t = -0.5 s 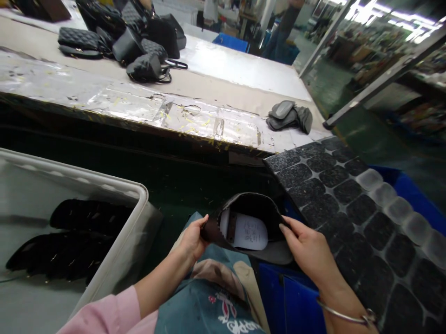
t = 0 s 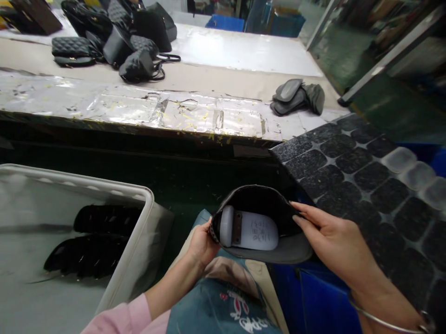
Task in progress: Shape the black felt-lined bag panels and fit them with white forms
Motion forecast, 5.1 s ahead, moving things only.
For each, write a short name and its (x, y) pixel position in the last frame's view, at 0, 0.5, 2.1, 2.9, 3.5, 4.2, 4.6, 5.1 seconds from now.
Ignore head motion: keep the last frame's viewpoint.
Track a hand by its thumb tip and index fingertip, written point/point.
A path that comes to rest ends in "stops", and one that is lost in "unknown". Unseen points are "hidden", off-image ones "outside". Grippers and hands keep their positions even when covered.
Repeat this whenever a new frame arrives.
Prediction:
black felt-lined bag panel: (259, 224) (250, 217) (240, 229) (236, 228) (236, 228) (239, 229) (239, 228) (243, 229)
white hinged plastic form: (249, 230) (242, 228) (224, 219) (228, 217) (231, 216) (236, 223) (237, 222) (241, 226)
left hand: (216, 219)/(220, 222) (213, 218)/(218, 216) (206, 219)/(210, 211) (215, 219)/(209, 211) (209, 210)/(204, 214) (208, 209)/(204, 212) (211, 216)/(205, 208) (203, 214)/(195, 225)
right hand: (296, 215)/(291, 201) (259, 225)/(251, 203) (292, 206)/(290, 196) (269, 223)/(265, 233) unknown

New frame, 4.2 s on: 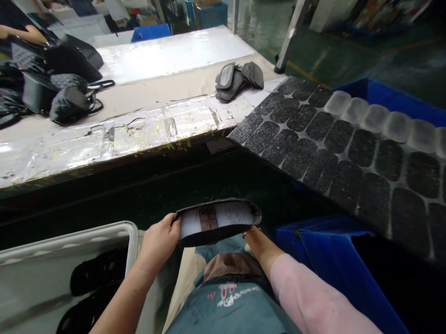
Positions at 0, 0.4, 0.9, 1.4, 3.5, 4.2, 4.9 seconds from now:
white hinged plastic form: (213, 218) (212, 217) (213, 220) (214, 219) (222, 218) (212, 222) (211, 223)
left hand: (178, 218)/(179, 221) (183, 222)/(179, 218) (173, 224)/(171, 238) (175, 222)/(174, 228) unknown

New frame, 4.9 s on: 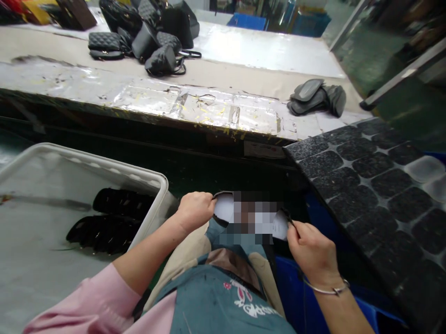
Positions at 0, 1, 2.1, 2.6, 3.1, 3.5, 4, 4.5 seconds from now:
left hand: (215, 199)/(208, 207) (214, 204)/(207, 212) (216, 206)/(207, 216) (212, 205)/(207, 215) (221, 199)/(217, 193) (224, 193)/(225, 194) (222, 203)/(208, 209) (216, 206)/(209, 214)
right hand: (293, 224)/(292, 226) (294, 229)/(295, 243) unknown

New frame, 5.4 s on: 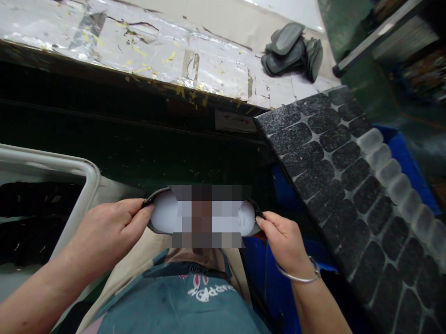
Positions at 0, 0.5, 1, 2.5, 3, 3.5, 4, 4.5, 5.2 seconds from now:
black felt-lined bag panel: (203, 213) (204, 214) (201, 214) (214, 220) (216, 221) (213, 218) (206, 213) stops
white hinged plastic form: (203, 215) (203, 216) (201, 216) (210, 221) (212, 222) (210, 220) (204, 215) stops

